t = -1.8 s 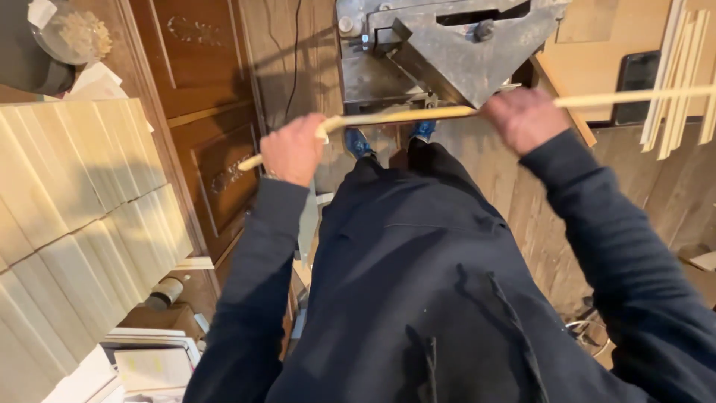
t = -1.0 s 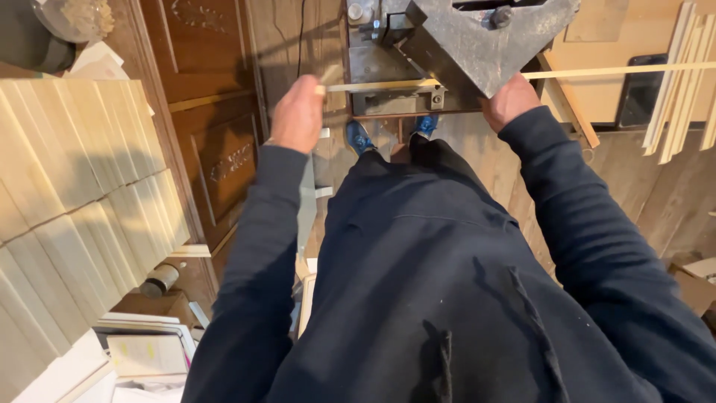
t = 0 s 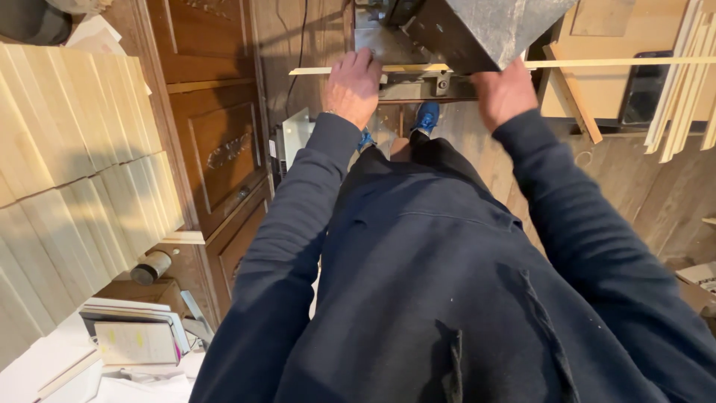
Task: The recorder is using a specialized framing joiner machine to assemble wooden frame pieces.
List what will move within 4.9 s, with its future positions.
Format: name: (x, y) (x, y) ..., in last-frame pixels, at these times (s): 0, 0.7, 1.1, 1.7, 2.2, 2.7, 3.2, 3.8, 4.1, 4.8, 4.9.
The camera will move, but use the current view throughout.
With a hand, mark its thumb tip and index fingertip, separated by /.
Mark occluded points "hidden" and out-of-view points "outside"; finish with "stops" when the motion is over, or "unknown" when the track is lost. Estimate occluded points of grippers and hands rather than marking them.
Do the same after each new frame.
long thin wooden strip: (533, 64) (483, 75) (469, 75) (465, 75) (490, 68) (539, 55) (553, 43) (572, 40) (574, 35) stops
short mitered wooden piece: hidden hidden hidden hidden hidden (344, 86) (384, 38) (379, 48) (386, 51) (381, 56) (381, 57)
left hand: (378, 76)/(376, 69) (361, 80)/(363, 69) (276, 82)/(280, 67) (304, 70)/(301, 60) (290, 109)/(286, 105) (344, 94)/(337, 81) (377, 51)/(373, 32) (366, 35)/(377, 32) (374, 50)/(380, 45) (379, 57)/(378, 50) (380, 62)/(378, 52)
right hand: (475, 84)/(473, 72) (393, 82)/(383, 67) (394, 80)/(384, 66) (396, 81)/(384, 65) (389, 78)/(379, 61) (394, 74)/(390, 59) (393, 75)/(391, 52) stops

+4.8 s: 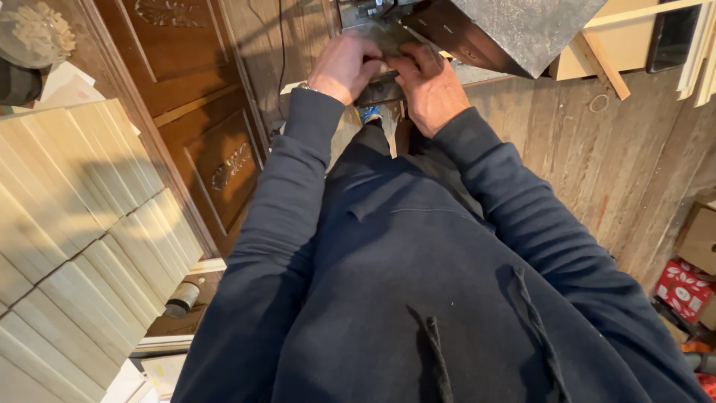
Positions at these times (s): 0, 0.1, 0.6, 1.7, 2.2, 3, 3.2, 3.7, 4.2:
long thin wooden strip: (591, 22) (591, 21) (595, 22) (618, 13) (625, 7) (470, 54) (479, 59) (467, 64) (466, 66)
short mitered wooden piece: (383, 62) (383, 63) (396, 63) (399, 62) (402, 59) hidden hidden hidden hidden
left hand: (380, 63)/(378, 56) (382, 68)/(379, 58) (382, 70)/(379, 57) (385, 68)/(381, 59) (387, 66)/(380, 60) (327, 76)/(315, 58) (280, 91)/(261, 73) (294, 87)/(287, 78) (295, 86)/(290, 79)
right hand: (399, 84)/(390, 61) (402, 86)/(391, 62) (572, 57)/(560, 58) (569, 33)/(554, 24) (462, 105)/(460, 90) (399, 80)/(395, 58) (397, 79)/(393, 59) (390, 86)/(388, 68) (392, 79)/(386, 71)

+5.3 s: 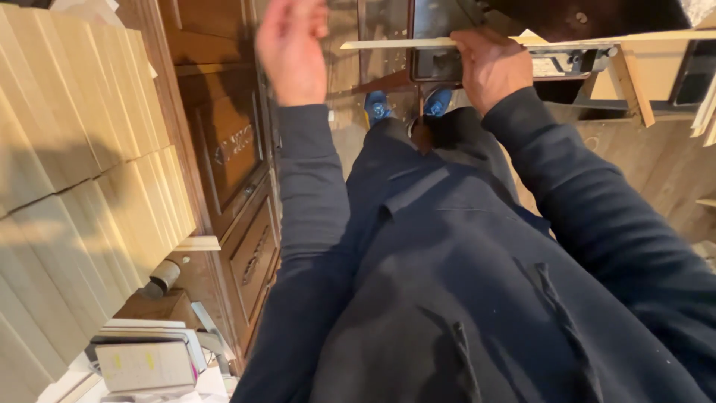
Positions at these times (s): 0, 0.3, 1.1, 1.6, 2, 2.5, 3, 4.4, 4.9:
long thin wooden strip: (544, 39) (537, 24) (695, 10) (661, 21) (671, 22) (650, 24) (651, 22) (679, 14) (682, 14)
left hand: (310, 8)/outside (441, 28)/(443, 21) (442, 32)/(443, 26) (446, 36)/(450, 27) (462, 36)/(462, 28) stops
right hand: (467, 46)/(459, 38) (468, 40)/(462, 27) (604, 72)/(591, 84) (616, 43)/(616, 51) (641, 31)/(632, 40) (627, 28)/(615, 38) (627, 28)/(611, 43) (615, 24)/(613, 12) (589, 32)/(598, 13)

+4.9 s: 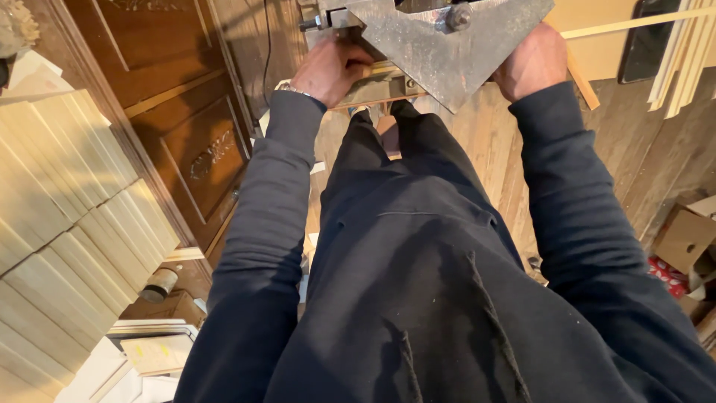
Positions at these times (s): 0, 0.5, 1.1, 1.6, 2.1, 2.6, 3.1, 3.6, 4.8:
long thin wooden strip: (566, 35) (562, 37) (554, 39) (547, 39) (541, 39) (540, 41) (538, 40) (393, 63) (540, 22)
right hand: (488, 53)/(493, 35) (482, 46)/(483, 34) (472, 66)/(473, 45) (462, 71)/(470, 45) (453, 72)/(462, 47) (456, 71)/(462, 48) (461, 67)/(461, 40) (465, 54)/(464, 34) (469, 53)/(466, 29)

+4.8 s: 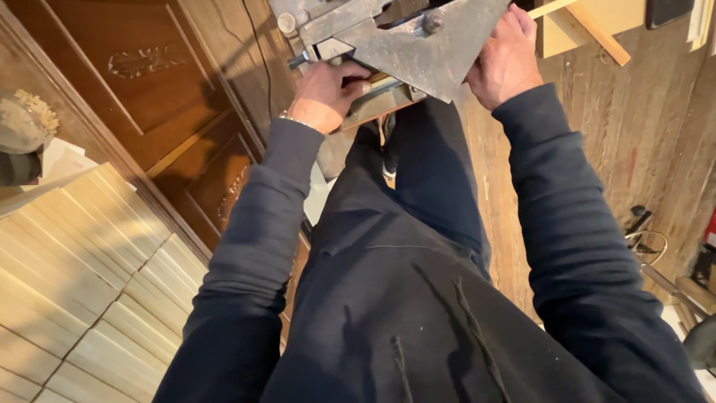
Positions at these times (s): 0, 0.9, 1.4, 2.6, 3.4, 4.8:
long thin wooden strip: (537, 12) hidden hidden hidden (537, 12) (516, 18)
right hand: (467, 59)/(458, 36) (465, 63)/(457, 45) (462, 60)/(457, 43) (462, 63)/(460, 45) (467, 61)/(464, 35) (447, 69)/(448, 37)

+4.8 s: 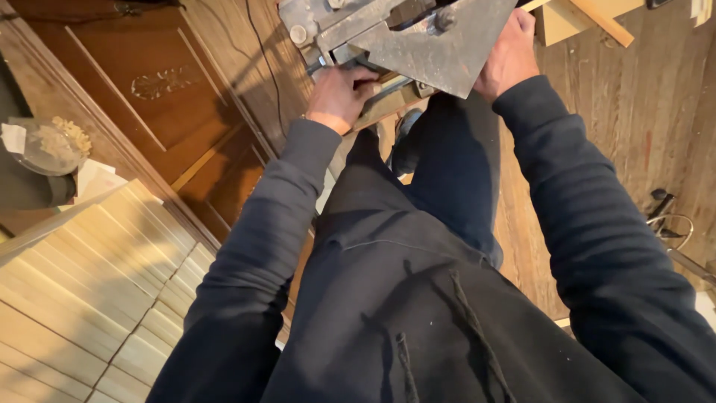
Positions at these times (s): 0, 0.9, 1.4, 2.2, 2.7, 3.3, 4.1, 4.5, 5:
long thin wooden strip: (530, 6) (394, 73) (395, 83) outside outside (561, 6) outside outside outside
short mitered wooden piece: (386, 77) (389, 70) (388, 79) (391, 90) (394, 91) (396, 87) (395, 83) (395, 87) hidden
small wooden offcut: hidden hidden hidden hidden hidden (502, 115) hidden hidden (543, 78)
left hand: (377, 85)/(373, 76) (379, 82)/(375, 71) (375, 87)/(375, 79) (383, 94)/(382, 84) stops
right hand: (460, 63)/(460, 31) (467, 57)/(462, 30) (468, 50)/(484, 12) (513, 27)/(512, 4) (510, 31)/(505, 10) (490, 107)/(504, 93) (442, 106)/(427, 96) (449, 110)/(428, 98) (527, 53)/(527, 59)

